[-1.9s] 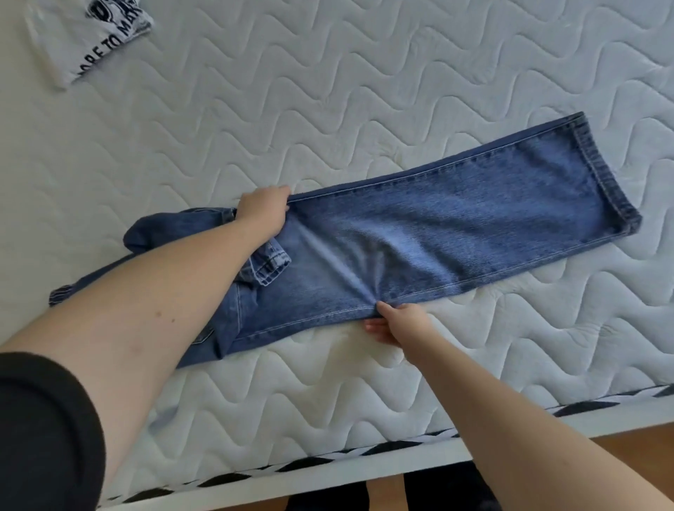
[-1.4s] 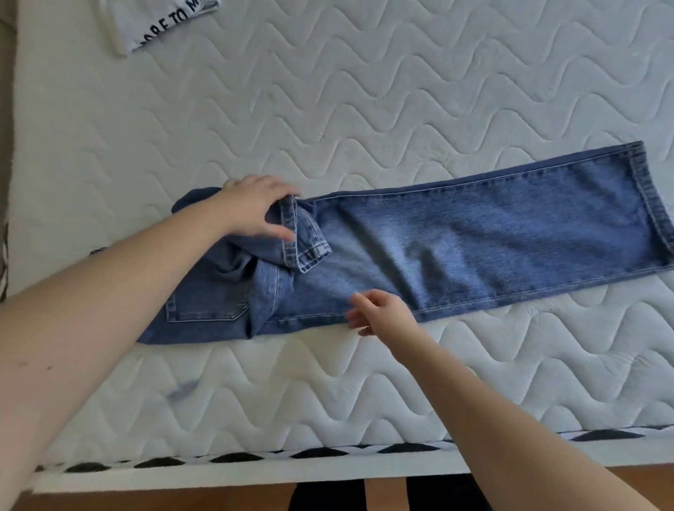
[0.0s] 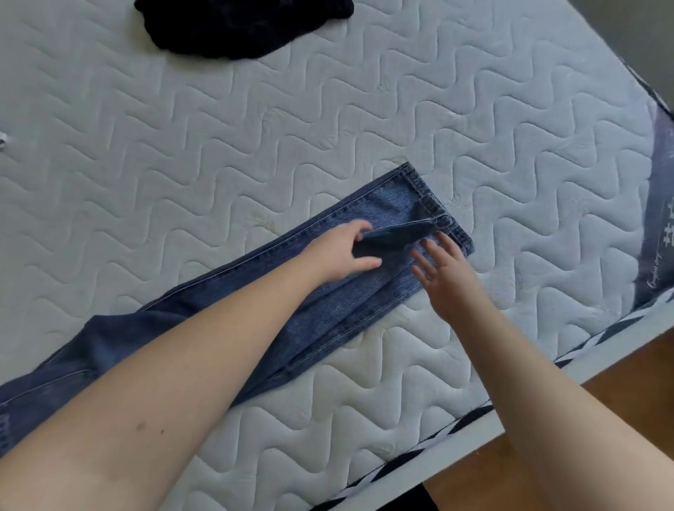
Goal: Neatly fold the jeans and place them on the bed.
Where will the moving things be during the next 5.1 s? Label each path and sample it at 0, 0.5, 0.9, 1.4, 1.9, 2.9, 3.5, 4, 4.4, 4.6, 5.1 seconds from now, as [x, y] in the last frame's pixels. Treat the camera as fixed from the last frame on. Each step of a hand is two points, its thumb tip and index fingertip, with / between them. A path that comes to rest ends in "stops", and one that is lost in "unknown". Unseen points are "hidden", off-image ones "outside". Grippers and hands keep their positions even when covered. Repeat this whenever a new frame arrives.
blue denim jeans: [290, 327] [238, 288] [288, 314] [294, 319] [243, 330] [241, 326] [233, 331] [212, 325] [218, 306] [233, 308] [222, 303]
left hand: [378, 262]/[369, 228] [372, 256]/[374, 224] [380, 176]/[372, 182] [377, 184]/[377, 179] [286, 262]/[276, 248] [167, 284]/[156, 294] [94, 361]/[85, 337] [45, 389]/[67, 362] [66, 384]/[70, 353] [85, 355]/[97, 345] [67, 331]/[71, 325]
right hand: [425, 253]/[432, 234] [428, 243]/[445, 240] [471, 232]/[473, 237] [461, 246]/[463, 248] [397, 271]/[403, 284] [280, 366]/[286, 378] [207, 404]/[212, 437] [120, 309]/[119, 298] [145, 340]/[151, 315] [153, 344]/[155, 322] [106, 323]/[113, 324]

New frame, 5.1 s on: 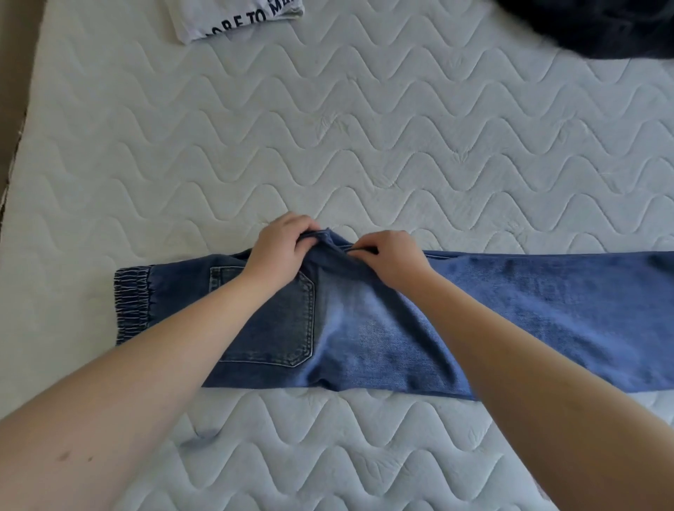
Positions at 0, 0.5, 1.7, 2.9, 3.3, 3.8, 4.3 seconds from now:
blue denim jeans: [500, 306] [422, 331] [368, 316] [410, 320] [390, 325] [423, 319] [414, 343]
left hand: [310, 239]/[316, 235] [295, 247]/[279, 254] [141, 312]/[142, 283] [144, 341]/[126, 327] [205, 311]/[188, 266] [296, 296]/[316, 264] [321, 315]/[318, 288]
right hand: [351, 252]/[350, 254] [340, 229]/[350, 239] [288, 216]/[297, 217] [360, 250]/[379, 228] [320, 238]/[321, 222] [324, 310]/[315, 296] [365, 275]/[362, 252]

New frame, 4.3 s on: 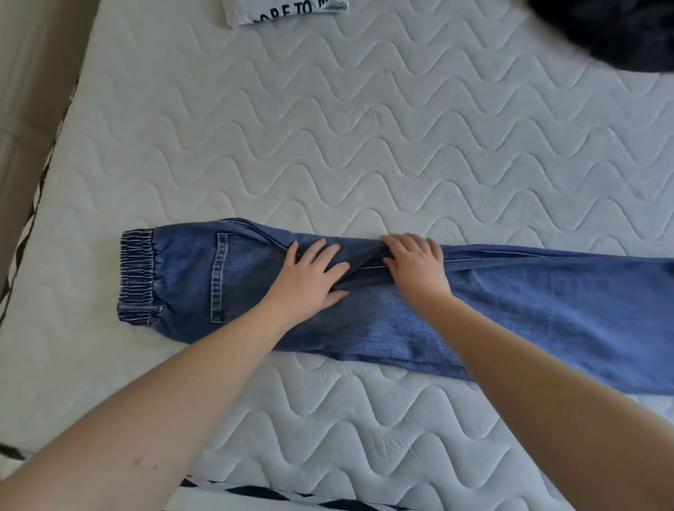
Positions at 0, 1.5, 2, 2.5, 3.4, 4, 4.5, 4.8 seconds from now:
blue denim jeans: [432, 327] [434, 316] [455, 321] [433, 305] [338, 296] [324, 293] [330, 302] [343, 298]
left hand: [342, 291]/[340, 266] [452, 294]/[451, 255] [479, 293]/[473, 254] [478, 294]/[475, 255] [405, 301]/[408, 274] [312, 271]/[326, 272] [338, 288]/[324, 289] [330, 302]/[343, 270]
right hand: [388, 257]/[386, 236] [661, 306]/outside outside outside [411, 281]/[414, 281] [336, 289]/[347, 281] [463, 286]/[476, 258] [486, 296]/[501, 300]

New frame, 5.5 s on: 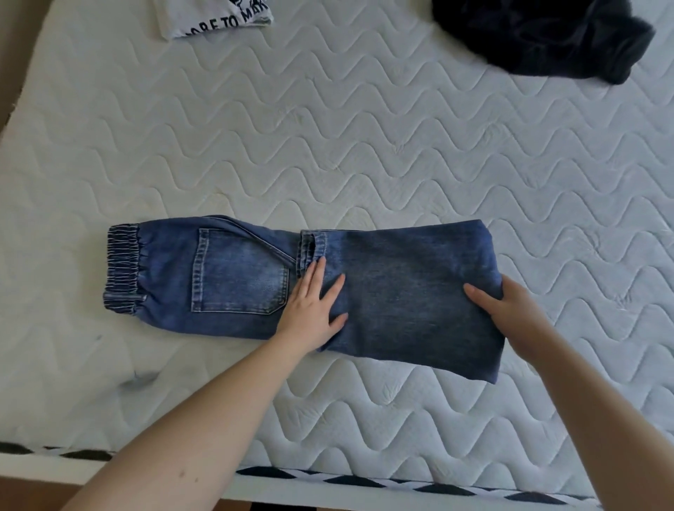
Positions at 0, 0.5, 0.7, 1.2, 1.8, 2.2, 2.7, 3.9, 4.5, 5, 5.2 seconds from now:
blue denim jeans: [316, 287] [264, 284] [201, 275] [203, 282] [214, 280] [213, 280] [220, 213] [251, 295] [251, 298] [120, 330] [114, 340]
left hand: [346, 312]/[339, 272] [236, 219]/[276, 235] [113, 193]/[192, 220] [114, 251]/[121, 247] [129, 247]/[127, 255] [124, 260]/[134, 260] [82, 214]/[92, 185] [205, 315]/[207, 285] [170, 319]/[165, 300] [0, 342]/[5, 309] outside
right hand: [465, 284]/[468, 280] [268, 231]/[278, 227] [169, 230]/[177, 231] [161, 250]/[141, 234] [247, 257]/[274, 261] [246, 253]/[269, 255] [307, 221]/[299, 212] [278, 300]/[288, 267] [287, 290]/[306, 270] [147, 334]/[172, 310] [146, 349]/[165, 331]

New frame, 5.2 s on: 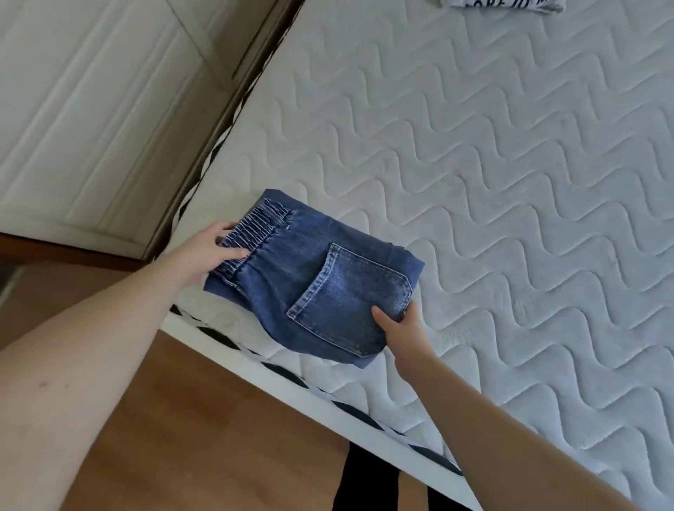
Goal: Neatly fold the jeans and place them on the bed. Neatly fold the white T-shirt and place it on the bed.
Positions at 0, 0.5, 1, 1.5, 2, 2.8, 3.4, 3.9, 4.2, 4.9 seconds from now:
blue denim jeans: [316, 279] [329, 279] [330, 279] [341, 282] stops
left hand: [249, 253]/[241, 227] [262, 262]/[253, 258] [265, 253]/[259, 229] [407, 306]/[388, 220] unknown
right hand: [375, 303]/[390, 292] [392, 308]/[404, 307] [425, 319]/[429, 311] [571, 367]/[581, 292] unknown

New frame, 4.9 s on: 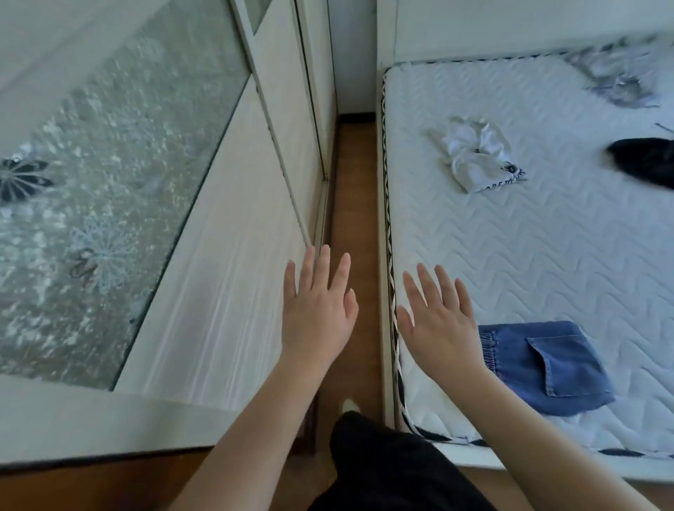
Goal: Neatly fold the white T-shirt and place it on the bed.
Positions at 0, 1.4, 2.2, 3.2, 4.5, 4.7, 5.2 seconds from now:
white T-shirt with black print: [479, 155] [479, 155] [479, 155] [478, 151] [537, 117] [549, 120] [568, 107]
left hand: [349, 291]/[341, 256] [457, 98]/[466, 89] [465, 133]/[476, 128] [455, 154]/[459, 150] [591, 23]/[592, 28] [606, 24]/[603, 31] [653, 2]/[638, 22]
right hand: [401, 303]/[410, 274] [474, 113]/[492, 103] [481, 135]/[498, 130] [474, 172]/[480, 169] [564, 103]/[569, 127] [589, 113]/[592, 129] [603, 85]/[606, 107]

